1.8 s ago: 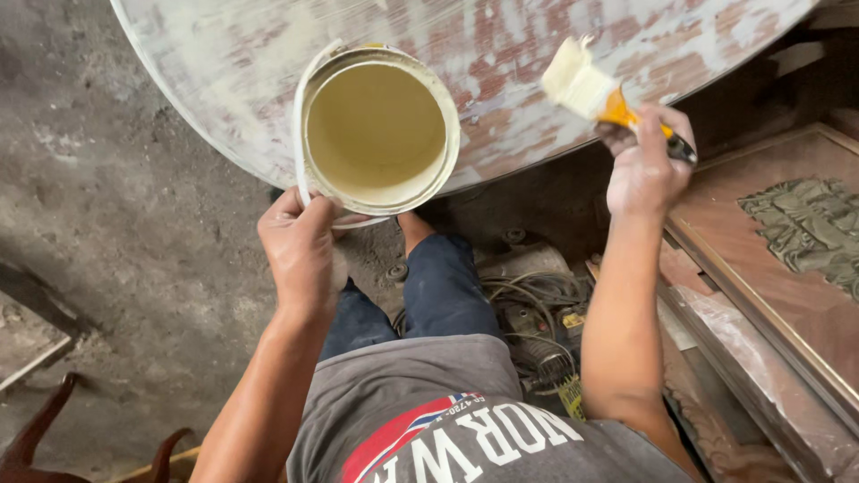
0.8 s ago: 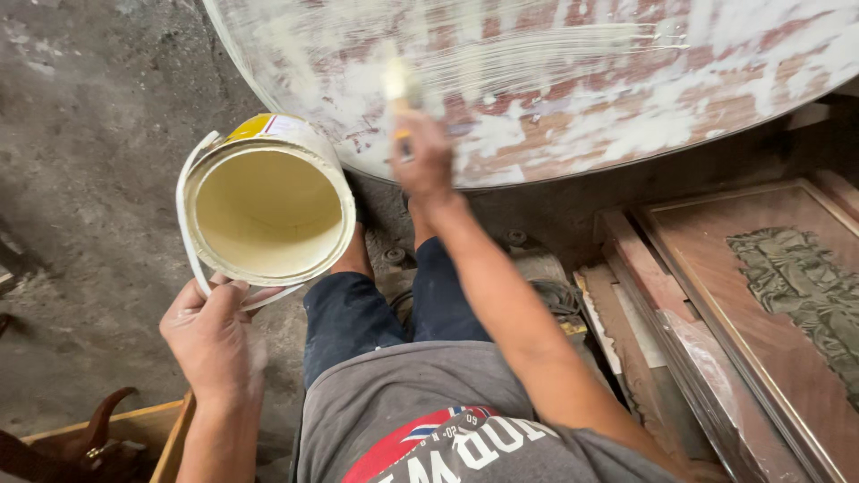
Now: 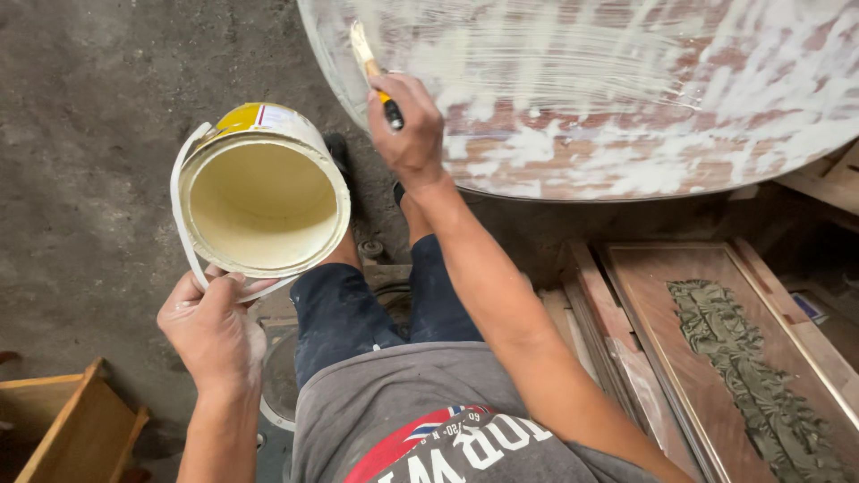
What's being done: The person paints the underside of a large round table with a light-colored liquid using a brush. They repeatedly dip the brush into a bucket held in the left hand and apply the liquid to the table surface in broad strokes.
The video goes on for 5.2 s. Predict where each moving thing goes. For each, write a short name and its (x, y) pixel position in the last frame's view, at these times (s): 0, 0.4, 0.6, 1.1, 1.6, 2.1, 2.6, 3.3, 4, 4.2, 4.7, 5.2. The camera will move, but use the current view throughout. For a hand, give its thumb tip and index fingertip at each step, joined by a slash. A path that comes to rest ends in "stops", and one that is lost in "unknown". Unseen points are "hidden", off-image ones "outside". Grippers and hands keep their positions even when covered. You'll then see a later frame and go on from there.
yellow and white paint can: (263, 195) (245, 200) (246, 197) (259, 193) (276, 199) (281, 202) (284, 201) (300, 199) (318, 206) (325, 199) (325, 205) (380, 220)
paintbrush with orange and black handle: (374, 75) (516, 81) (371, 97) (402, 130) (581, 122) (513, 60) (405, 149) (482, 162) (535, 192) (433, 198) (463, 204) (507, 196)
left hand: (232, 276)/(236, 267) (219, 279)/(222, 276) (218, 274)/(222, 272) (226, 266)/(234, 259) (241, 268)/(248, 259) (244, 272)/(252, 267) (240, 271)/(248, 264) (249, 271)/(257, 265) (261, 274)/(273, 261) (266, 267)/(278, 254) (265, 274)/(277, 265) (330, 305)/(339, 300)
right hand: (398, 97)/(396, 85) (521, 88)/(522, 83) (397, 114)/(396, 102) (426, 141)/(428, 132) (583, 128)/(582, 121) (523, 65)/(523, 64) (427, 163)/(429, 153) (489, 172)/(493, 164) (525, 201)/(527, 197) (426, 215)/(430, 206) (483, 221)/(488, 213) (498, 213)/(500, 211)

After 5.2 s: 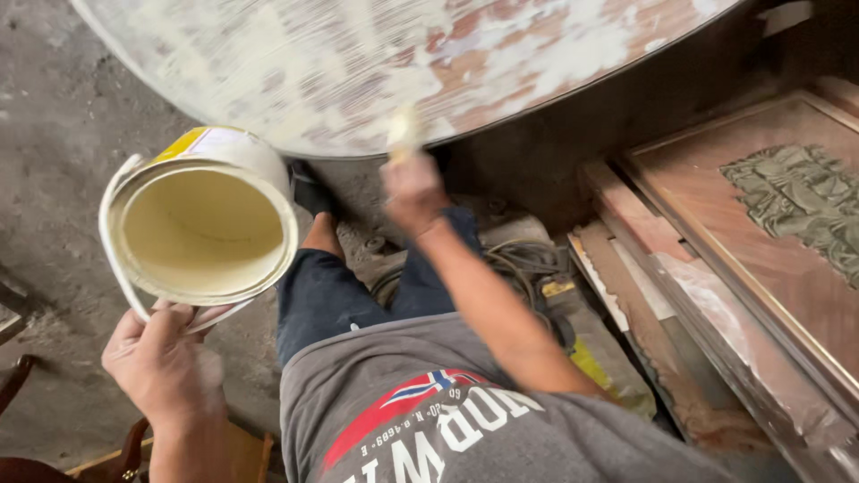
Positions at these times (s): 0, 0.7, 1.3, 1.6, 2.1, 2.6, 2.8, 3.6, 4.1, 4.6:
yellow and white paint can: (204, 217) (261, 234) (243, 312) (275, 330) (330, 333) (361, 290) (396, 264) (461, 163) (369, 170) (320, 222)
paintbrush with orange and black handle: (401, 150) (450, 148) (612, 144) (530, 407) (342, 243) (460, 328) (568, 268) (663, 19) (605, 6) (367, 121)
left hand: (178, 306)/(181, 300) (240, 343)/(234, 353) (222, 382)/(229, 372) (248, 381)/(258, 371) (312, 369)/(319, 359) (334, 327)/(342, 329) (367, 305)/(377, 307) (443, 260)/(448, 257) (358, 264)/(363, 264) (326, 316)/(328, 315)
right hand: (399, 171)/(401, 168) (441, 170)/(447, 169) (609, 141)/(614, 132) (552, 423)/(553, 408) (356, 275)/(349, 261) (481, 335)/(478, 318) (613, 272)/(608, 253) (661, 26)/(667, 18) (602, 13)/(605, 5) (382, 131)/(377, 114)

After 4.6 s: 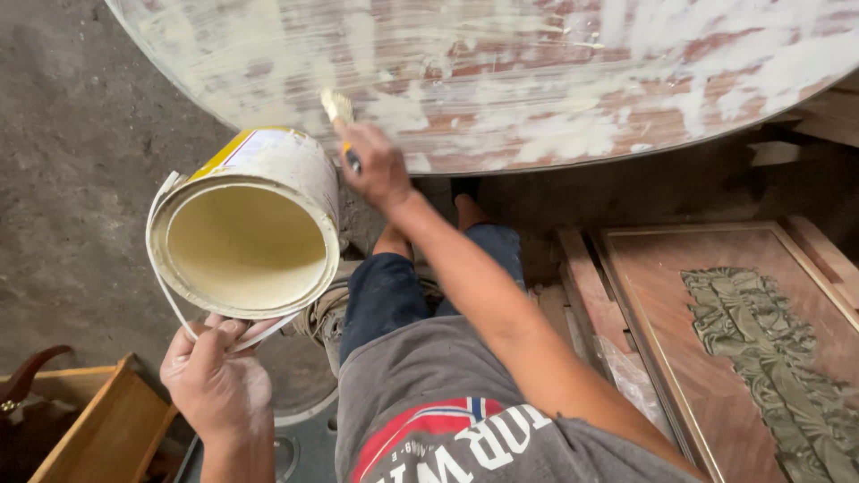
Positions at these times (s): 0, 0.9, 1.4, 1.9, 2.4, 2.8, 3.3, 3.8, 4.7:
yellow and white paint can: (247, 225) (308, 199) (326, 194) (310, 191) (261, 198) (237, 218) (232, 235) (252, 227) (284, 195)
paintbrush with orange and black handle: (342, 129) (608, 25) (398, 16) (653, 38) (682, 85) (379, 159) (457, 112) (586, 146) (442, 185)
left hand: (222, 327)/(223, 326) (279, 298)/(284, 293) (306, 291)/(309, 286) (290, 290)/(295, 283) (236, 307)/(239, 308) (206, 322)/(208, 325) (204, 328)/(205, 335) (221, 316)/(222, 307) (238, 293)/(236, 307)
right hand: (355, 144)/(354, 125) (606, 26)/(609, 21) (424, 24)/(426, 11) (650, 50)/(651, 36) (660, 92)/(660, 89) (391, 170)/(395, 152) (464, 125)/(466, 115) (575, 148)/(580, 137) (438, 203)/(438, 189)

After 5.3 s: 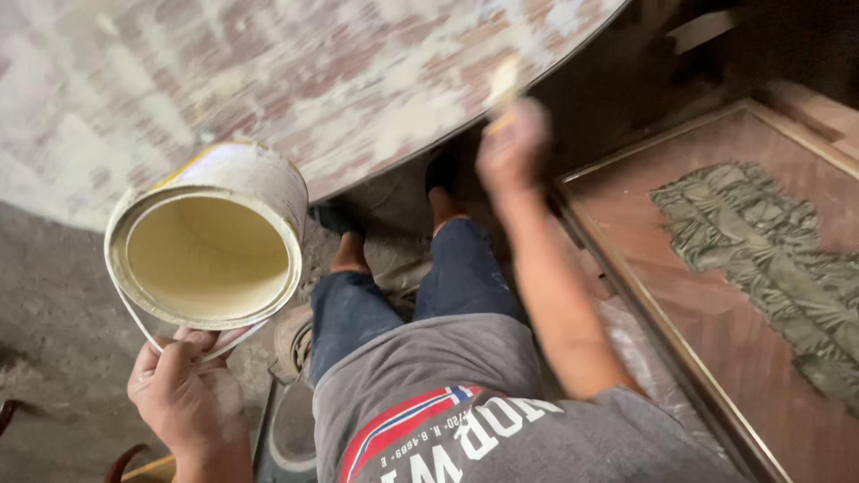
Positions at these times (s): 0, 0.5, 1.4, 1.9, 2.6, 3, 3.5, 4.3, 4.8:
yellow and white paint can: (208, 237) (309, 186) (355, 280) (307, 282) (356, 190) (355, 147) (322, 156) (266, 198) (287, 168)
paintbrush with orange and black handle: (503, 105) outside (358, 201) (387, 351) (679, 99) outside outside outside outside
left hand: (191, 340)/(191, 348) (281, 283)/(286, 281) (321, 330)/(329, 328) (283, 321)/(293, 330) (315, 281)/(325, 268) (332, 247)/(339, 250) (322, 258)/(323, 254) (288, 301)/(294, 303) (305, 274)/(304, 272)
right hand: (494, 133)/(491, 119) (665, 12)/outside (367, 241)/(373, 234) (407, 363)/(409, 340) (744, 119)/(730, 96) (584, 7)/outside outside outside outside

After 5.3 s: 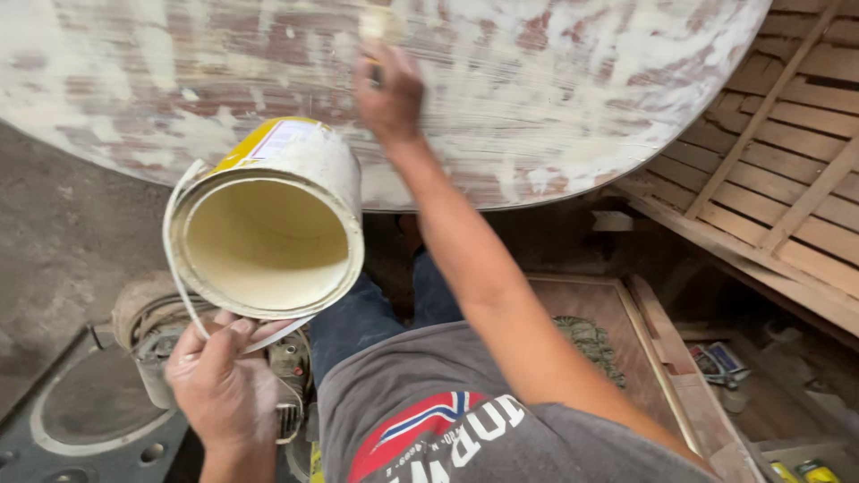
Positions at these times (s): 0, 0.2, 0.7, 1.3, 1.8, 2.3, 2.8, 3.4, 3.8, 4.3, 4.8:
yellow and white paint can: (267, 221) (254, 235) (285, 186) (335, 221) (226, 250) (196, 250) (191, 246) (223, 238) (300, 226) (450, 184) (490, 171)
paintbrush with orange and black handle: (374, 48) (419, 46) (477, 118) (490, 191) (552, 222) (462, 230) (288, 234) (473, 217) (584, 208) (558, 201) (548, 171)
left hand: (237, 325)/(239, 318) (229, 330)/(230, 318) (244, 294)/(253, 297) (275, 320)/(283, 316) (164, 358)/(163, 375) (131, 345)/(138, 344) (133, 352)/(131, 362) (160, 328)/(167, 322) (237, 304)/(246, 300) (395, 271)/(404, 268) (438, 249)/(448, 243)
right hand: (375, 65)/(379, 54) (429, 50)/(429, 43) (496, 133)/(499, 122) (484, 201)/(484, 199) (539, 224)/(539, 223) (465, 231)/(468, 227) (278, 259)/(273, 245) (465, 227)/(471, 220) (581, 211)/(587, 207) (562, 212)/(570, 205) (566, 183)/(571, 175)

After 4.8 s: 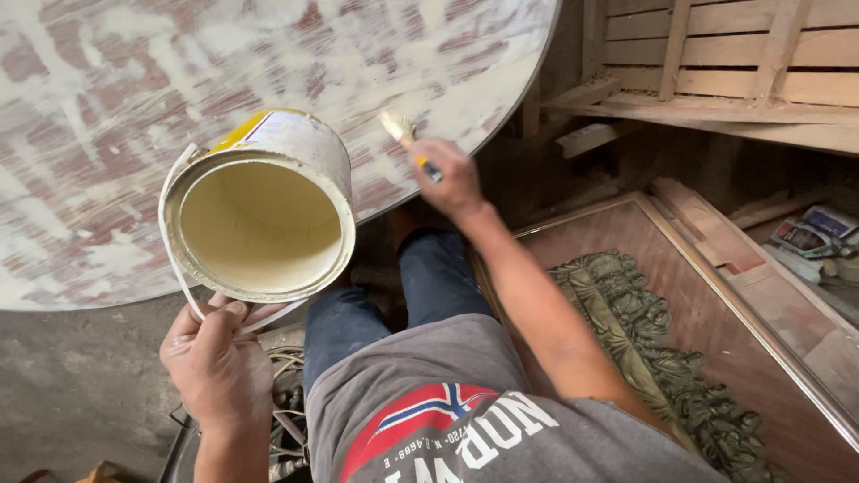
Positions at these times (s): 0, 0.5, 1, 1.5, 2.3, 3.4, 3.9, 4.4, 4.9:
yellow and white paint can: (259, 208) (224, 215) (216, 201) (205, 159) (106, 326) outside outside outside outside
paintbrush with orange and black handle: (412, 146) (370, 109) (402, 51) outside (308, 149) outside (93, 437) outside outside
left hand: (229, 307)/(232, 299) (204, 316)/(205, 306) (193, 294)/(199, 295) (182, 263)/(181, 257) (99, 421)/(99, 410) outside outside outside outside
right hand: (438, 149)/(439, 138) (388, 120)/(384, 105) (417, 55)/(412, 42) (457, 3)/outside (315, 160)/(311, 142) outside (114, 451)/(123, 435) outside outside/(15, 453)

